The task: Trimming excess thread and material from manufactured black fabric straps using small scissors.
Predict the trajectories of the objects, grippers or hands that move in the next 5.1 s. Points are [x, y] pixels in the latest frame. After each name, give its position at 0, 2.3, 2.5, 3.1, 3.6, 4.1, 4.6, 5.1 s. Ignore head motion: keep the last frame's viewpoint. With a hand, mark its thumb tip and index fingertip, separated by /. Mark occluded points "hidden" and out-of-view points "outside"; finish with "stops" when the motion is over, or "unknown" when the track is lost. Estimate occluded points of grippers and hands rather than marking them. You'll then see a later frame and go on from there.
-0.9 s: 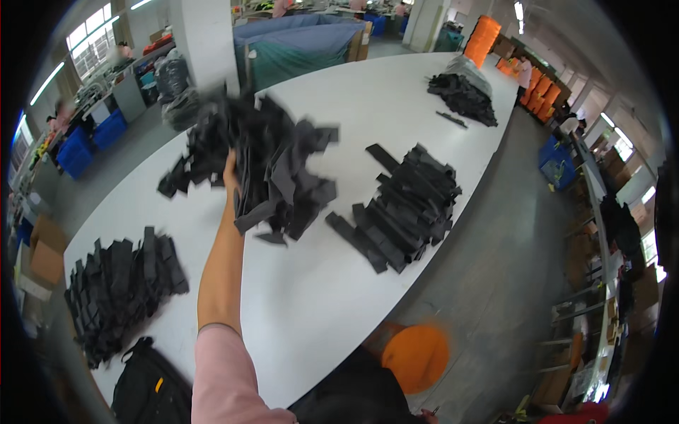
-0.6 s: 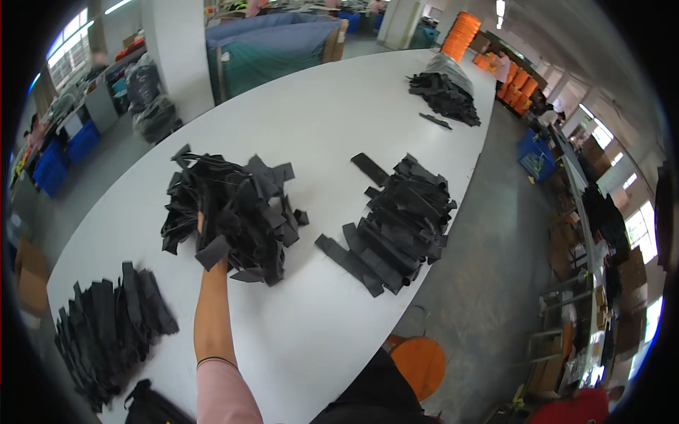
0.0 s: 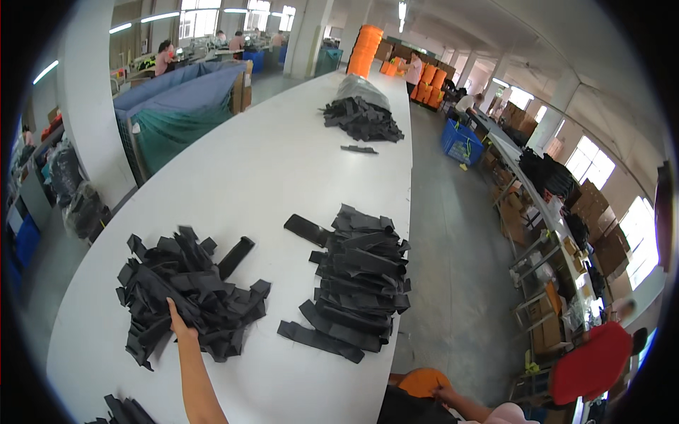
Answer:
loose bunch of black fabric straps: [189, 295] [199, 285] stops
small scissors with orange cord: hidden [398, 361] [383, 378] [361, 384] [361, 380] [361, 377] [328, 350] hidden
black fabric strap: [320, 341] [320, 341] [320, 341] [320, 341] [320, 341] [320, 341] [316, 337] [325, 386]
black fabric strap: [339, 326] [339, 326] [339, 326] [339, 326] [339, 326] [339, 326] [339, 326] [316, 370]
left hand: [169, 297]/[179, 299] outside outside outside outside outside outside [340, 396]/[323, 394]
right hand: [432, 394]/[431, 396] [392, 372]/[389, 376] [381, 387]/[379, 391] [357, 392]/[354, 394] [363, 394]/[358, 396] [355, 386]/[353, 387] [334, 357]/[322, 341] [344, 379]/[327, 369]

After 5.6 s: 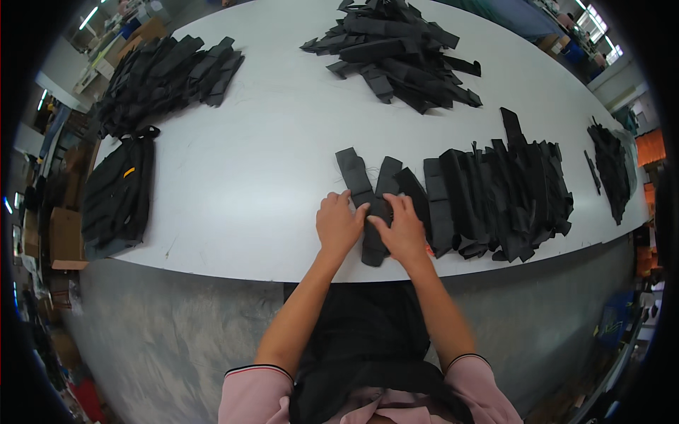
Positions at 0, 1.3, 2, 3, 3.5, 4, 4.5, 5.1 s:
small scissors with orange cord: hidden hidden [362, 238] [361, 239] [358, 244] [378, 269] [361, 280] [364, 277]
black fabric strap: [364, 204] [276, 237] [338, 241] [337, 243] [335, 253] [334, 283] stops
black fabric strap: [388, 180] [397, 207] stops
left hand: [359, 209]/[345, 188] [260, 241]/[288, 240] [345, 265]/[328, 239] [356, 268]/[344, 246] [321, 258]/[320, 240] [313, 252]/[334, 268] [308, 255]/[326, 273] [314, 257]/[332, 276]
right hand: [379, 219]/[389, 197] [382, 232]/[380, 223] [340, 253]/[344, 232] [339, 252]/[348, 233] [359, 252]/[355, 230] [360, 278]/[363, 256] [364, 286]/[355, 272] [362, 283]/[351, 269]

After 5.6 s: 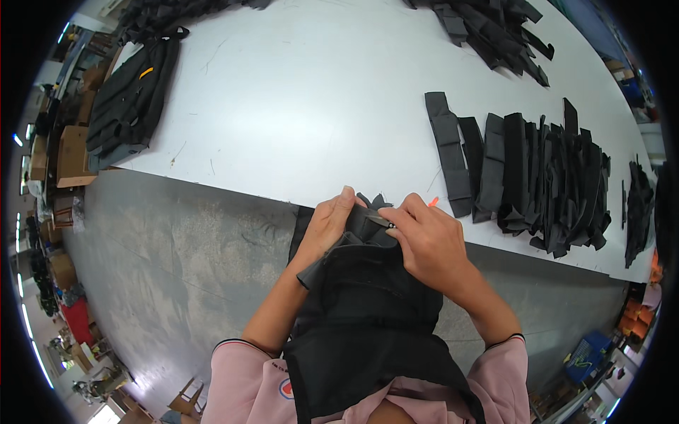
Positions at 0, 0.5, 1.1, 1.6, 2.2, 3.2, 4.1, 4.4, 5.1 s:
small scissors with orange cord: [385, 223] [382, 230] hidden hidden [369, 242] [405, 258] [376, 232] [372, 230] [392, 223]
black fabric strap: [358, 228] [353, 238] [344, 243] [346, 242] [346, 243] [378, 218] [351, 195] [352, 197] [338, 203]
left hand: [349, 184]/[364, 215] [356, 198]/[362, 223] [354, 202]/[361, 227] [356, 201]/[362, 227] [357, 203]/[365, 229] [366, 238]/[368, 199] [358, 228]/[347, 193] [359, 230]/[347, 196] [351, 212]/[354, 191]
right hand: [395, 232]/[388, 217] [402, 230]/[391, 221] [387, 244]/[376, 238] [384, 245]/[373, 236] [393, 245]/[376, 238] [407, 237]/[400, 230] [384, 244]/[382, 226] [382, 243]/[379, 226] [385, 230]/[387, 215]

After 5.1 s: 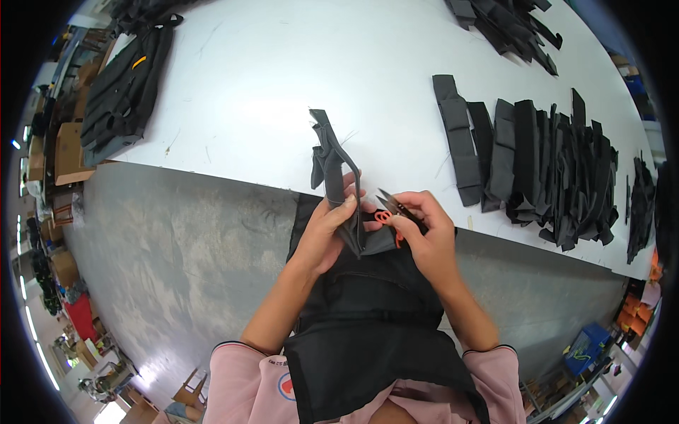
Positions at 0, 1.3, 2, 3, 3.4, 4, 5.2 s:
small scissors with orange cord: [400, 210] [372, 221] [363, 243] [392, 219] [390, 223] [390, 230] [379, 231]
black fabric strap: [342, 189] [347, 189] hidden [343, 197] [346, 202] [348, 202] [354, 202]
left hand: [355, 199]/[358, 176] [332, 188]/[359, 177] unknown
right hand: [392, 217]/[395, 201] [373, 225]/[375, 211] [369, 250]/[369, 234] [387, 229]/[391, 213] [388, 229]/[390, 216] [393, 234]/[395, 221] [380, 236]/[378, 223]

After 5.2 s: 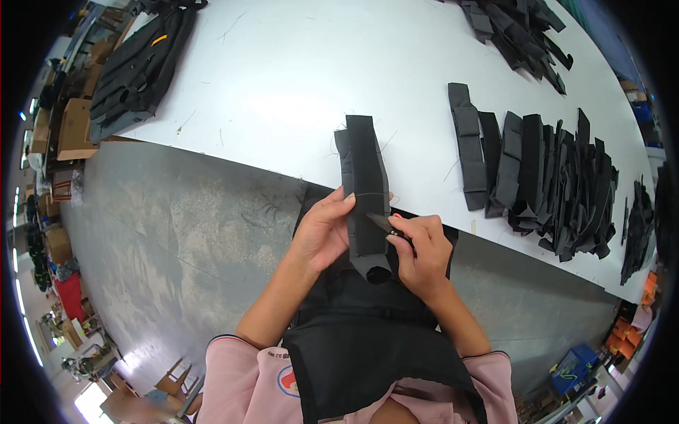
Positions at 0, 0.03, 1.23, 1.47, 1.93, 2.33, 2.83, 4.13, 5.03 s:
small scissors with orange cord: [388, 227] [387, 227] [397, 201] [413, 208] [418, 199] [418, 198] [396, 190] [358, 243] [419, 222]
black fabric strap: [366, 197] [366, 197] [367, 201] [361, 205] [367, 209] [371, 211] [366, 209] [346, 201] [364, 204]
left hand: [354, 193]/[373, 182] [353, 193]/[372, 181] [340, 183]/[372, 187] [335, 182]/[375, 194] [342, 185]/[383, 200] [350, 187]/[384, 201] [349, 184]/[381, 196] [348, 187]/[349, 215] [348, 186]/[375, 180]
right hand: [388, 232]/[388, 218] [389, 232]/[389, 218] [386, 211]/[398, 188] [402, 215]/[409, 197] [414, 202]/[417, 188] [416, 203]/[419, 186] [401, 198]/[402, 185] [361, 248]/[356, 234] [402, 217]/[408, 223]

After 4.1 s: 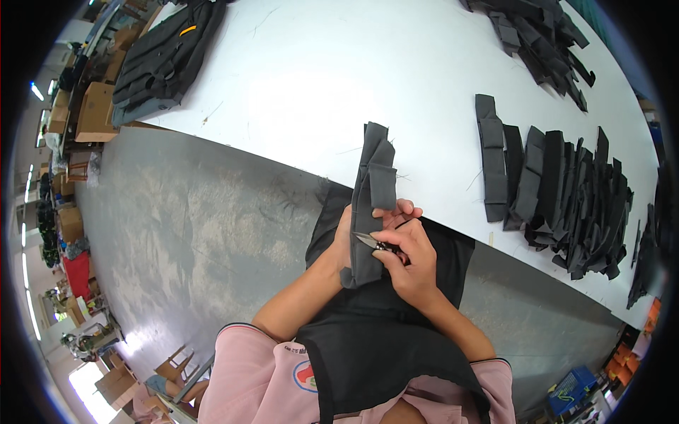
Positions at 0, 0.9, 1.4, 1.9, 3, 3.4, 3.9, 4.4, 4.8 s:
small scissors with orange cord: [380, 246] [440, 230] [425, 225] [439, 215] [434, 216] [433, 218] [433, 218] [431, 217] [440, 201]
black fabric strap: [371, 204] [388, 208] [401, 213] [401, 216] [393, 212] [391, 213] [383, 205] [383, 204] [386, 213]
left hand: [374, 190]/[373, 218] [375, 189]/[400, 185] [399, 224]/[406, 198] [406, 218]/[401, 190] [393, 201]/[397, 185] [391, 203]/[396, 188] [372, 183]/[394, 181] [374, 184]/[393, 181] [389, 200]/[390, 187]
right hand: [382, 251]/[379, 237] [424, 223]/[430, 230] [400, 216]/[419, 212] [416, 216]/[429, 212] [413, 215]/[413, 211] [411, 219]/[411, 217] [414, 217]/[410, 213] [410, 214]/[408, 209] [412, 202]/[417, 189]

